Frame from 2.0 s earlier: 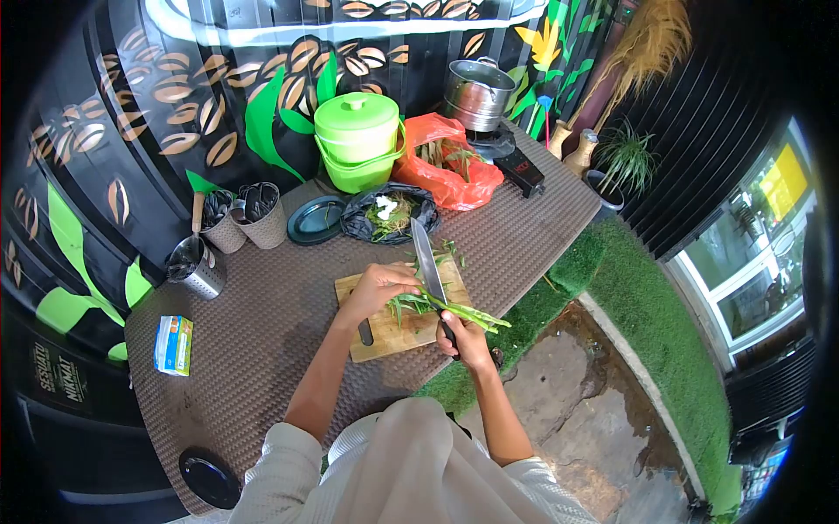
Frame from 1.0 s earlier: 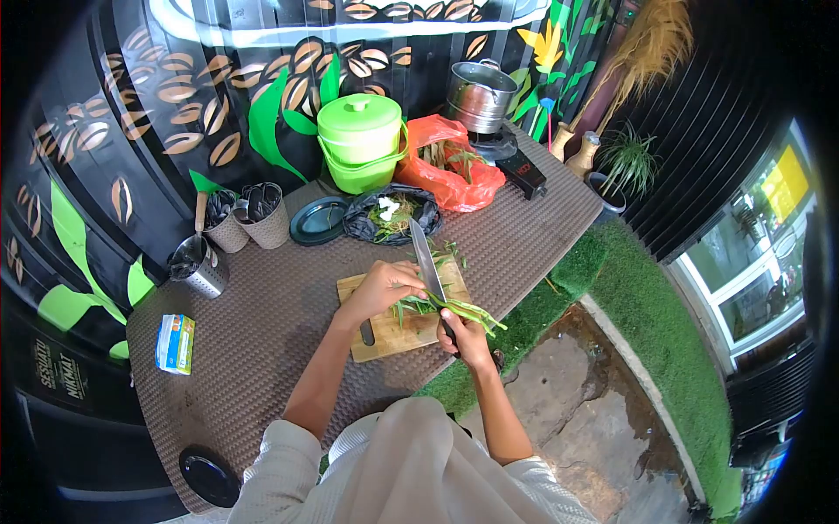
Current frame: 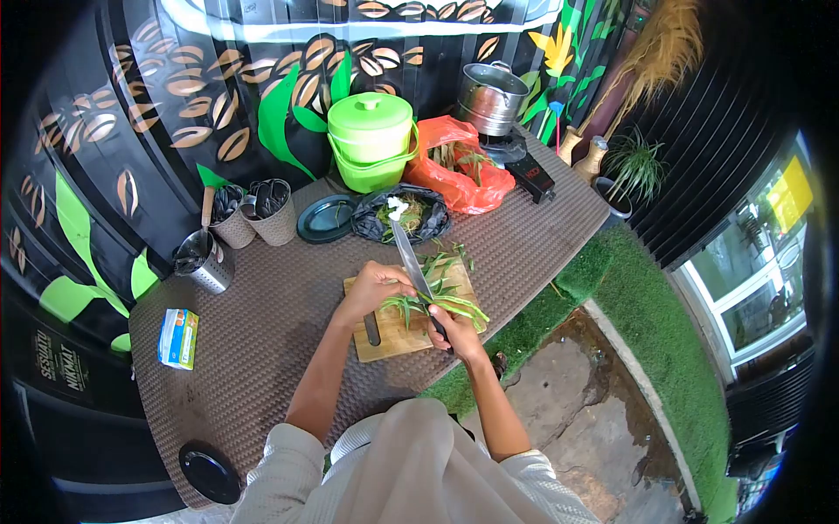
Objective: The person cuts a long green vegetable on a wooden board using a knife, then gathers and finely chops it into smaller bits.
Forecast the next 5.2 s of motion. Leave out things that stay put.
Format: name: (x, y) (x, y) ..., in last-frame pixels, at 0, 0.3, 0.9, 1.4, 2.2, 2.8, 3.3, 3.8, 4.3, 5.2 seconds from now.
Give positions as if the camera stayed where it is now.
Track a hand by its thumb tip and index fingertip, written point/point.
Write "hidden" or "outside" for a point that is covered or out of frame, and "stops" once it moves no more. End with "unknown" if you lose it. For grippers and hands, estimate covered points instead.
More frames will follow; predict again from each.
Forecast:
kitchen knife with black handle: (418, 278) (417, 270) (401, 270) (411, 267) (457, 279) (468, 310) (461, 313) (470, 316) (467, 325) (461, 325)
bunch of thick green stalks: (452, 304) (451, 294) (453, 305) (417, 323) (392, 280) (377, 296) (370, 303) (361, 300) stops
bunch of long green leaves: (405, 308) (405, 308) (405, 308) (405, 308) (405, 308) (405, 308) (405, 308) (445, 292) (443, 286) (416, 280)
left hand: (409, 286)/(413, 284) (412, 281)/(413, 279) (417, 271)/(405, 281) (419, 283)/(425, 285) (399, 279)/(396, 273) (423, 286)/(429, 280) (388, 278)/(389, 267) (433, 292)/(444, 291) (421, 292)/(424, 290) (397, 282)/(403, 275)
right hand: (432, 302)/(433, 319) (431, 290)/(429, 305) (420, 294)/(421, 268) (431, 285)/(426, 258) (457, 285)/(463, 284) (469, 318)/(470, 320) (462, 325)/(464, 326) (470, 328)/(471, 329) (469, 337)/(469, 339) (463, 342)/(467, 341)

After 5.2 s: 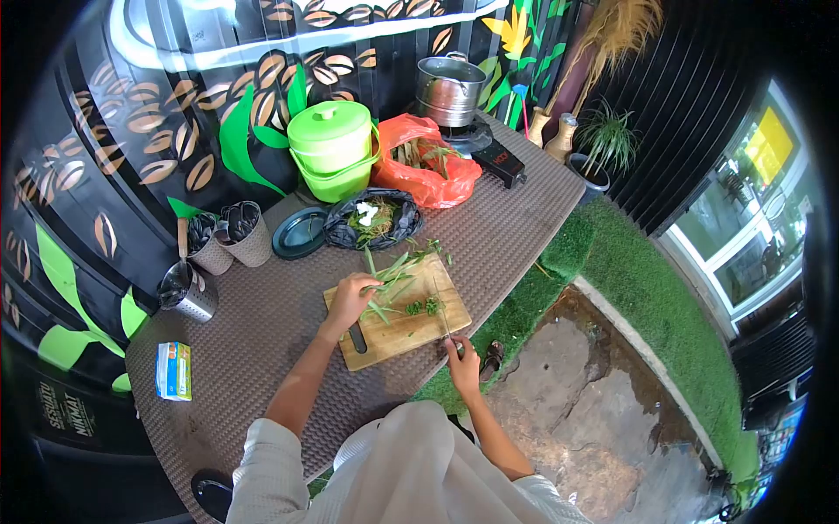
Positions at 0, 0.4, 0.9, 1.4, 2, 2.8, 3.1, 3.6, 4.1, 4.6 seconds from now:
kitchen knife with black handle: (444, 321) (441, 322) (444, 324) (420, 338) (425, 327) (432, 318) (426, 316) (433, 311) (428, 306) (423, 307)
bunch of long green leaves: (385, 284) (365, 293) (352, 289) stops
thin green stem: hidden (390, 310) (390, 310) (397, 307) (388, 301) (402, 315) (407, 310) (416, 312) stops
left hand: (373, 287)/(379, 279) (362, 303)/(358, 292) (400, 275)/(396, 266) (395, 297)/(393, 299) (376, 288)/(372, 287) (394, 310)/(389, 301) (396, 311)/(398, 305) (408, 312)/(408, 308) stops
right hand: (448, 338)/(453, 337) (446, 341)/(451, 339) (448, 344)/(453, 344) (437, 355)/(445, 354) (441, 347)/(441, 359) (440, 336)/(447, 343) (433, 335)/(442, 342) (440, 328)/(451, 333) (431, 326)/(442, 331) (425, 329)/(436, 332)

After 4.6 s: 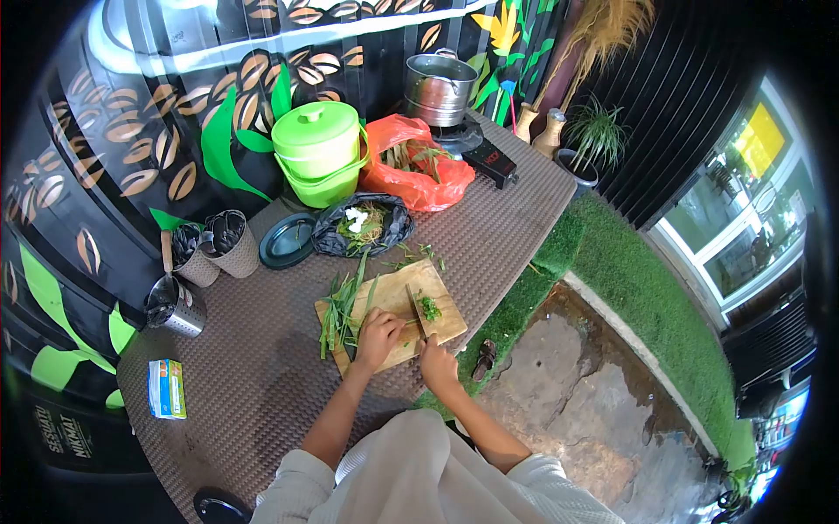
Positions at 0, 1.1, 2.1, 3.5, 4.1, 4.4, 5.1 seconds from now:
right hand: (421, 339)/(433, 341) (414, 340)/(426, 340) (405, 337)/(418, 338) (413, 338)/(426, 340) (411, 320)/(424, 320) (410, 328)/(422, 329) (407, 334)/(420, 336)

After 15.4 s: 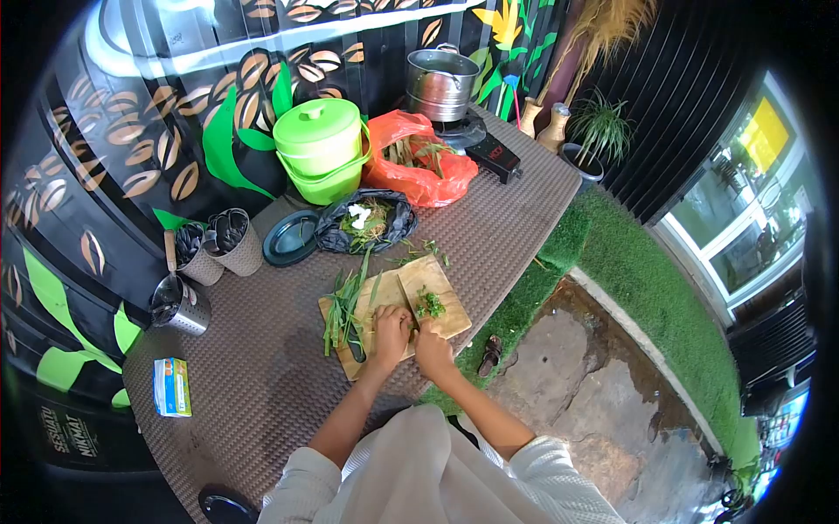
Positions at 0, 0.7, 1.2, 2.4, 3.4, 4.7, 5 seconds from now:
left hand: (405, 315)/(407, 313) (414, 313)/(412, 311) (409, 317)/(412, 311) (405, 316)/(406, 310) (401, 316)/(395, 312) (387, 322)/(392, 311) (385, 324)/(387, 316)

